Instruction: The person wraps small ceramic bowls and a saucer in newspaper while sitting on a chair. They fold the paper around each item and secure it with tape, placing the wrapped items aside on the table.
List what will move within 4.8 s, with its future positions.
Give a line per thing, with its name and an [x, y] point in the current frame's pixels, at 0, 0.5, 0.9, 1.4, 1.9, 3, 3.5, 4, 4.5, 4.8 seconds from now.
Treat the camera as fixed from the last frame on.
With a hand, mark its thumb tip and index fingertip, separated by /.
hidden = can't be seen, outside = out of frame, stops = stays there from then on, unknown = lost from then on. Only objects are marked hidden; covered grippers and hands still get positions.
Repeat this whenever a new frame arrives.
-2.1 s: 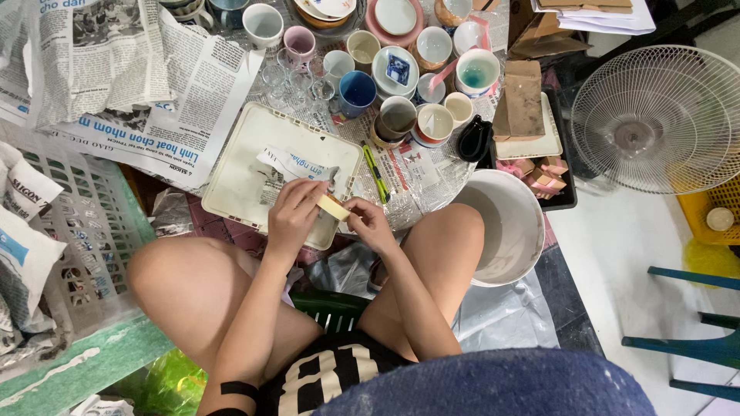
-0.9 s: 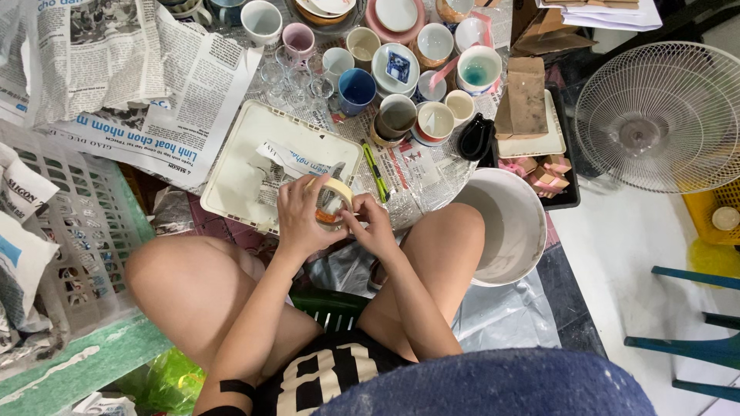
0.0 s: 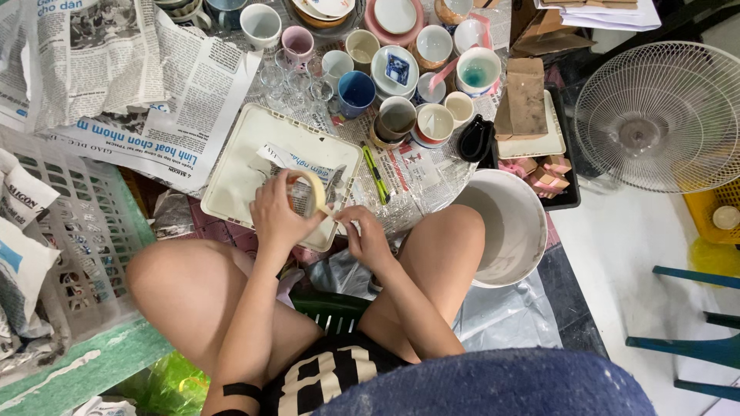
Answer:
roll of masking tape: [303, 195] [318, 209] [324, 217] [308, 222] [216, 201] [225, 194] stops
small ceramic piece in newspaper: [301, 176] [301, 176] [301, 176] [301, 176] [301, 176] [290, 184] [285, 192] [287, 185] [292, 191] [292, 190]
left hand: [325, 213]/[287, 169] [335, 229]/[310, 184] [333, 217]/[336, 210] [296, 208]/[302, 200] [249, 183]/[235, 161] [317, 216]/[309, 192] [295, 230]/[290, 200] [303, 224]/[299, 200] [293, 203]/[291, 198] [291, 195]/[287, 200]
right hand: [345, 222]/[347, 220] [339, 219]/[340, 213] [338, 213]/[341, 207] [334, 230]/[328, 228] [323, 204]/[339, 160] [317, 186]/[321, 158] [302, 200]/[303, 185] [306, 190]/[311, 168] [331, 218]/[315, 172] [319, 218]/[316, 177]

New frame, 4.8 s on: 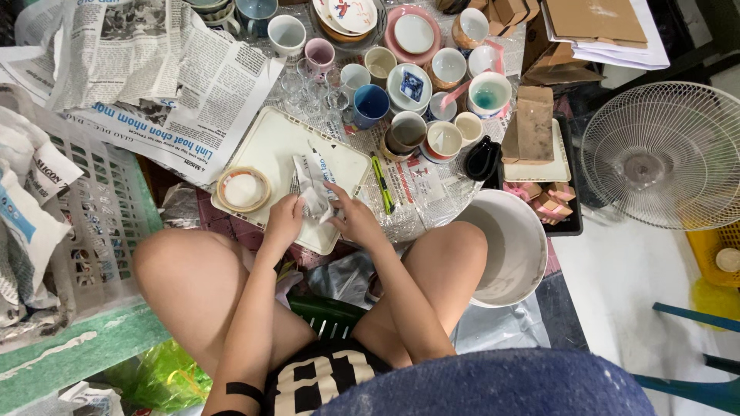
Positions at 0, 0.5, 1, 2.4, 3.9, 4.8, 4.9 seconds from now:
left hand: [303, 198]/[299, 203] [323, 219]/[311, 196] [319, 224]/[322, 202] [328, 221]/[326, 202] [328, 220]/[329, 207] [312, 220]/[318, 210] [312, 225]/[316, 211]
right hand: [329, 222]/[330, 183] [327, 202]/[340, 177] [333, 199]/[348, 171] [328, 191]/[326, 189] [324, 191]/[322, 171] [336, 197]/[348, 188] [333, 200]/[348, 197]

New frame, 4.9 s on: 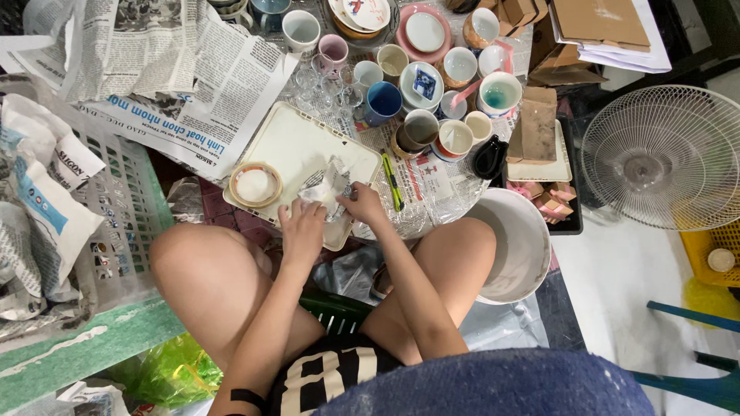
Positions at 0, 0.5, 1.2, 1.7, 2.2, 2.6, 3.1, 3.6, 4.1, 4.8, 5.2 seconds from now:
roll of masking tape: [254, 185] [254, 185] [254, 185] [254, 185] [254, 185] [254, 185] [254, 185] [254, 185] [254, 185] [272, 189] [304, 195]
left hand: [318, 224]/[321, 210] [331, 223]/[319, 202] [328, 232]/[329, 211] [320, 220]/[324, 204] [317, 219]/[322, 204] [320, 220]/[317, 198] [330, 219]/[330, 206] [321, 210]/[322, 193] [322, 207]/[322, 199] [296, 204]/[284, 197] [313, 222]/[312, 208]
right hand: [337, 199]/[352, 197] [340, 203]/[336, 179] [336, 213]/[335, 201] [341, 196]/[359, 180] [340, 198]/[342, 191] [337, 209]/[332, 187] [337, 208]/[342, 186] [332, 205]/[338, 202] [335, 200]/[342, 193] [336, 204]/[338, 199] [334, 202]/[333, 189]

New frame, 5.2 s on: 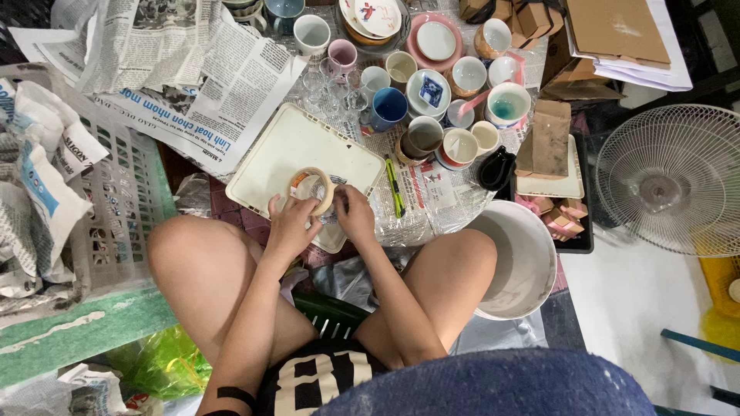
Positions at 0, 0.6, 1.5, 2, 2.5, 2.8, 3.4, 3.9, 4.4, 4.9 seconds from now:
roll of masking tape: [310, 191] [306, 191] [303, 198] [313, 204] [300, 215] [246, 189] [266, 174] [279, 177] stops
left hand: [317, 218]/[317, 205] [320, 207]/[313, 202] [330, 216]/[328, 205] [333, 217]/[328, 196] [317, 211]/[318, 205] [255, 177]/[251, 167] [292, 189]/[266, 156] [340, 225]/[327, 206] [327, 203]/[323, 188] [325, 208]/[318, 185]
right hand: [339, 200]/[338, 187] [330, 198]/[334, 196] [333, 212]/[333, 195] [335, 213]/[336, 209] [325, 217]/[325, 216] [361, 205]/[361, 199] [337, 194]/[366, 160] [349, 193]/[374, 167] [338, 204]/[368, 173] [337, 209]/[354, 173]

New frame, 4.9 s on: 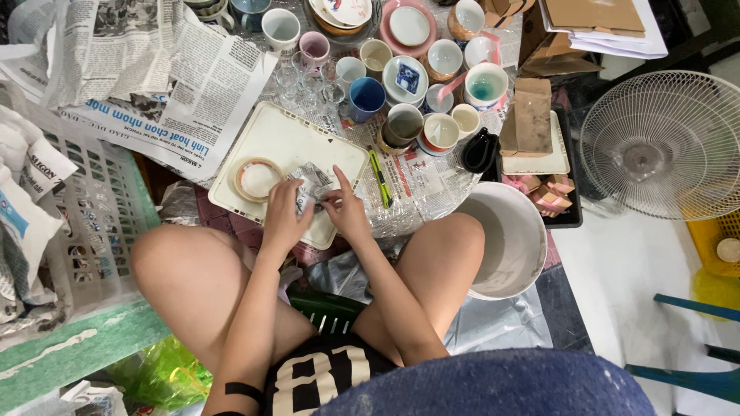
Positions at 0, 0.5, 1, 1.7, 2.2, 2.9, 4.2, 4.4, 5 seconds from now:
roll of masking tape: [258, 179] [258, 179] [258, 179] [258, 179] [258, 179] [258, 179] [263, 172] [290, 174] [283, 180]
small ceramic piece in newspaper: [310, 187] [308, 185] [318, 190] stops
left hand: [310, 204]/[301, 182] [313, 212]/[315, 199] [321, 220]/[322, 210] [321, 225]/[318, 201] [321, 227]/[319, 203] [330, 223]/[318, 215] [282, 192]/[275, 186] [300, 199]/[296, 189] [301, 198]/[297, 183]
right hand: [324, 205]/[337, 166] [321, 200]/[330, 170] [344, 190]/[338, 184] [329, 214]/[327, 210] [329, 215]/[327, 190] [335, 202]/[346, 190] [330, 203]/[347, 170] [331, 190]/[335, 165] [318, 215]/[321, 210]

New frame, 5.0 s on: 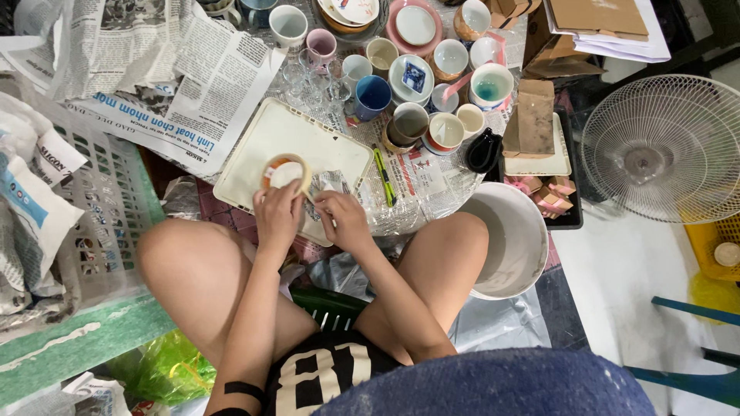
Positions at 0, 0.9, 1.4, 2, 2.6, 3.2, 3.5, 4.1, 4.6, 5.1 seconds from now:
roll of masking tape: [286, 177] [293, 190] [293, 197] [297, 210] [246, 191] [256, 192] stops
left hand: [303, 195]/[299, 180] [313, 205]/[316, 199] [317, 205]/[314, 202] [312, 197]/[310, 199] [274, 185]/[255, 162] [336, 212]/[304, 178] [328, 207]/[304, 175] [324, 203]/[308, 176] [325, 201]/[308, 176] [323, 212]/[302, 173]
right hand: [320, 212]/[323, 208] [326, 202]/[328, 195] [328, 204]/[326, 201] [320, 201]/[322, 197] [370, 182]/[372, 168] [351, 190]/[365, 169] [332, 201]/[335, 182] [330, 206]/[335, 195] [327, 201]/[329, 180] [334, 202]/[343, 168]

